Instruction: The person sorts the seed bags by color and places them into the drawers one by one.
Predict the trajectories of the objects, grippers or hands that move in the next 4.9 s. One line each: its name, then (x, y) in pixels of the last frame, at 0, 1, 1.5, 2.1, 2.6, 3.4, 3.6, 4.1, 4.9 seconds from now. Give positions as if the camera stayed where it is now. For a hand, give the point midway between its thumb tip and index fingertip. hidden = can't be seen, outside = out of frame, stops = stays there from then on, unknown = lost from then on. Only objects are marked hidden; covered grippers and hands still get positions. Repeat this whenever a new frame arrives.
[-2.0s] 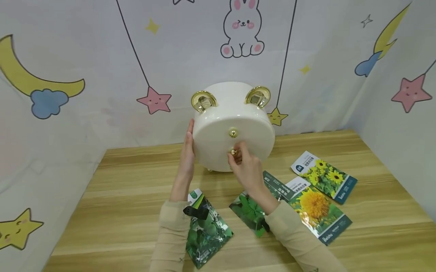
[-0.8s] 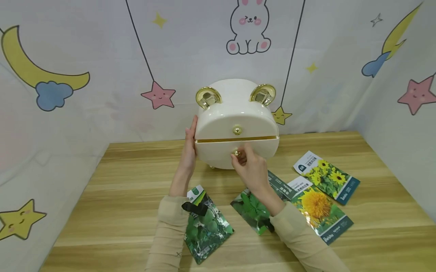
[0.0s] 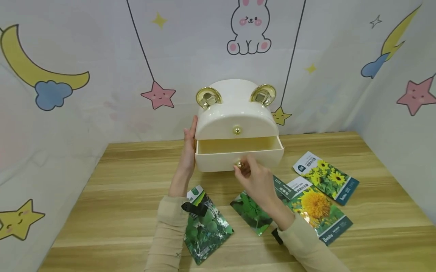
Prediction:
white rectangular drawer with gold knob: (239, 155) (241, 162) stops
left hand: (188, 123) (188, 122) (188, 122) (190, 123) (179, 142) (197, 208) (203, 209) (205, 204) (206, 200)
right hand: (235, 165) (237, 181) (238, 184) (237, 184) (236, 195) (220, 222) (218, 223) (214, 222) (214, 225)

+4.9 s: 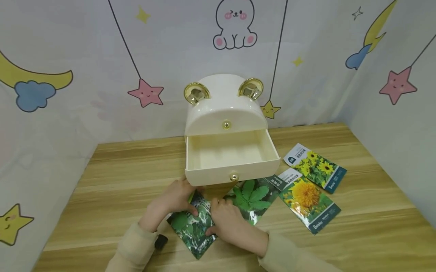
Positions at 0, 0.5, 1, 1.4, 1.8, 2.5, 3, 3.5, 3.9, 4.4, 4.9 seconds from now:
green gourd seed bag: (193, 224) (189, 227) (201, 230) (219, 223) (234, 198) (232, 148) (233, 152) (230, 150) (230, 149) (228, 153) (227, 155)
left hand: (199, 196) (192, 196) (178, 209) (184, 204) (197, 203) (193, 154) (193, 156) (195, 150) (195, 152) (192, 156) (197, 152)
right hand: (208, 220) (211, 214) (220, 206) (237, 194) (257, 168) (259, 149) (266, 155) (257, 149) (255, 146) stops

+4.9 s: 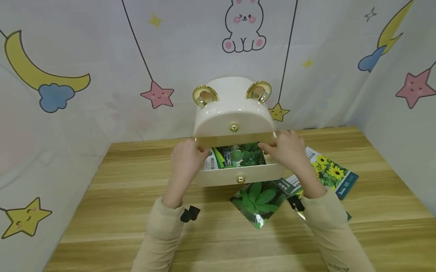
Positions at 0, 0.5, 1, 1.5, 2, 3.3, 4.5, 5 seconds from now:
green fern-leaf seed bag: (260, 199) (260, 199) (260, 199) (260, 197) (260, 194) (257, 205) (240, 148) (240, 149)
left hand: (204, 153) (190, 179) (240, 217) (253, 219) (256, 219) (238, 217) (210, 154) (214, 153)
right hand: (259, 151) (294, 168) (280, 180) (275, 178) (276, 185) (289, 216) (263, 151) (255, 150)

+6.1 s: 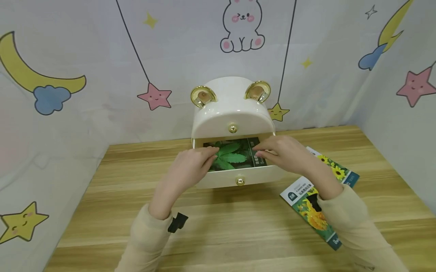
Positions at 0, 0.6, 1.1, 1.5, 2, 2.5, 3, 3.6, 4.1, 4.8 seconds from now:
white rectangular drawer with gold knob: (238, 172) (238, 172) (238, 172) (238, 172) (237, 172) (237, 166) (235, 157) (235, 151) (234, 147) (234, 146)
left hand: (215, 154) (207, 165) (184, 146) (180, 129) (184, 125) stops
right hand: (251, 153) (260, 160) (252, 177) (234, 182) (232, 181) (231, 176) (228, 166) (228, 159) (228, 154) (228, 152)

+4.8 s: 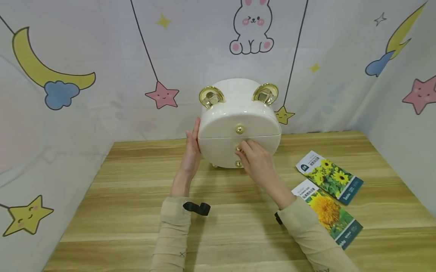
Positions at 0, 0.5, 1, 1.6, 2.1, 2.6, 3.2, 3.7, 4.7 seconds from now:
white curved drawer with gold knob: (237, 162) (237, 162) (237, 162) (237, 162) (237, 162) (237, 161) (238, 162) (239, 164) (242, 173)
left hand: (190, 125) (190, 125) (190, 124) (191, 125) (191, 125) (190, 125) (201, 127) stops
right hand: (234, 152) (235, 151) (238, 164) (234, 162) (230, 163) (230, 164) (230, 164) (230, 170) (234, 191)

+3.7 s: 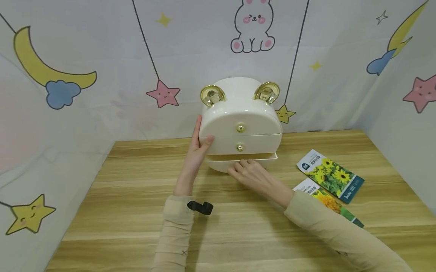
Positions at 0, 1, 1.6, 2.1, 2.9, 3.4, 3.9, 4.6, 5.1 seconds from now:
white curved drawer with gold knob: (240, 162) (243, 172) stops
left hand: (203, 126) (202, 126) (203, 125) (201, 127) (257, 171) (297, 203) (303, 209) (305, 210) (306, 216)
right hand: (232, 169) (235, 189) (236, 194) (238, 195) (268, 209) (296, 212) (314, 222) (321, 229) (324, 229)

